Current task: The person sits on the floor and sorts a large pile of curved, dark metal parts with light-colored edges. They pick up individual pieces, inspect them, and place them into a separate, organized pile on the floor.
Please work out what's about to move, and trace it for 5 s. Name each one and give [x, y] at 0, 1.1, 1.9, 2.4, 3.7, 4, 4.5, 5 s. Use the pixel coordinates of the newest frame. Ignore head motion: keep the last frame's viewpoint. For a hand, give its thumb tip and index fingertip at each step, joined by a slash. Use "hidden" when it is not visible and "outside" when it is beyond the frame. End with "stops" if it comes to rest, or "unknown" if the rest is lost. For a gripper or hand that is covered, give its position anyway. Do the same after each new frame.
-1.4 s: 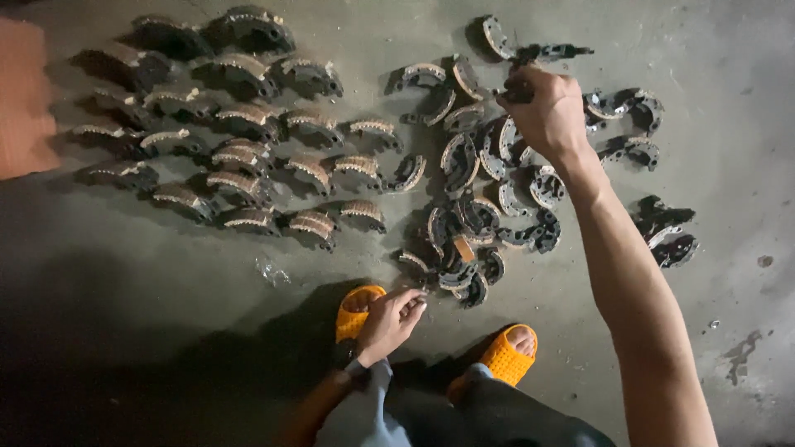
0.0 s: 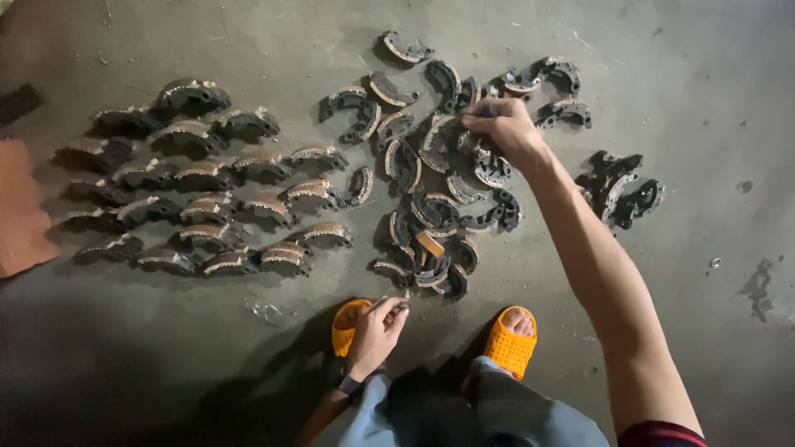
small brake shoe with brown lining: [465, 252] [465, 252] [465, 252] [470, 244] [576, 281] [691, 250] [770, 281] [770, 281]
small brake shoe with orange lining: hidden hidden hidden hidden hidden hidden [613, 175] [596, 195]
small brake shoe with gray lining: hidden hidden hidden hidden hidden hidden [593, 174] [565, 193]
large gray brake shoe: [614, 195] [614, 195] [614, 195] [614, 195] [614, 195] [614, 195] [614, 170] [599, 160]
long brake shoe with pale rim: [478, 130] [539, 141] stops
left hand: [405, 310]/[406, 305] [431, 305]/[429, 297] [408, 287]/[407, 282] [416, 258]/[391, 238] [440, 290]/[440, 278] [496, 275]/[498, 264] [621, 186]/[608, 159] [583, 206]/[587, 197]
right hand: [464, 121]/[462, 119] [684, 199]/[703, 195] [496, 274]/[498, 267] [466, 246]/[481, 245] [523, 272]/[532, 260] [593, 243]/[626, 227] [614, 271]/[616, 265] [611, 200]/[603, 183]

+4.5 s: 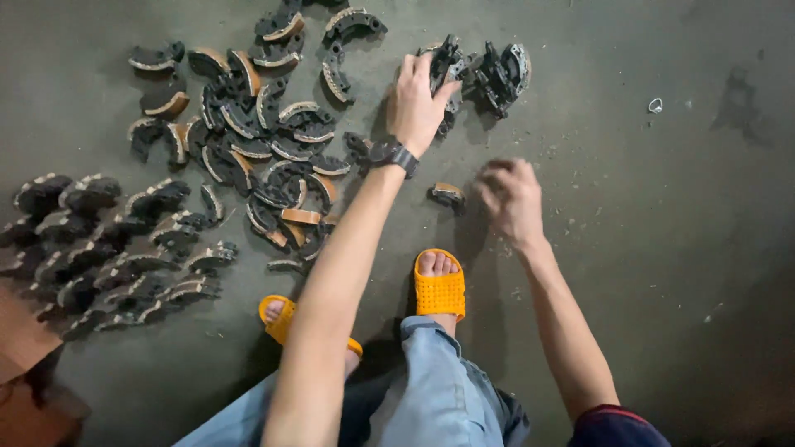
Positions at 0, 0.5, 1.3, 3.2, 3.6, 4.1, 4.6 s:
small brake shoe with orange lining: [441, 72] [382, 120] [448, 188] stops
small brake shoe with gray lining: [435, 77] [373, 127] [425, 204] [445, 201] stops
black curved brake shoe: [504, 75] [504, 75] [504, 75] [504, 75] [504, 75] [496, 91] [492, 80]
left hand: [456, 81]/[431, 54] [377, 139]/[385, 124] [393, 199]/[406, 205] [408, 218]/[417, 212] [418, 217]/[426, 214] [418, 209]/[424, 204] [418, 208]/[425, 203]
right hand: [477, 184]/[480, 177] [436, 108]/[415, 94] [501, 198]/[506, 186] unknown

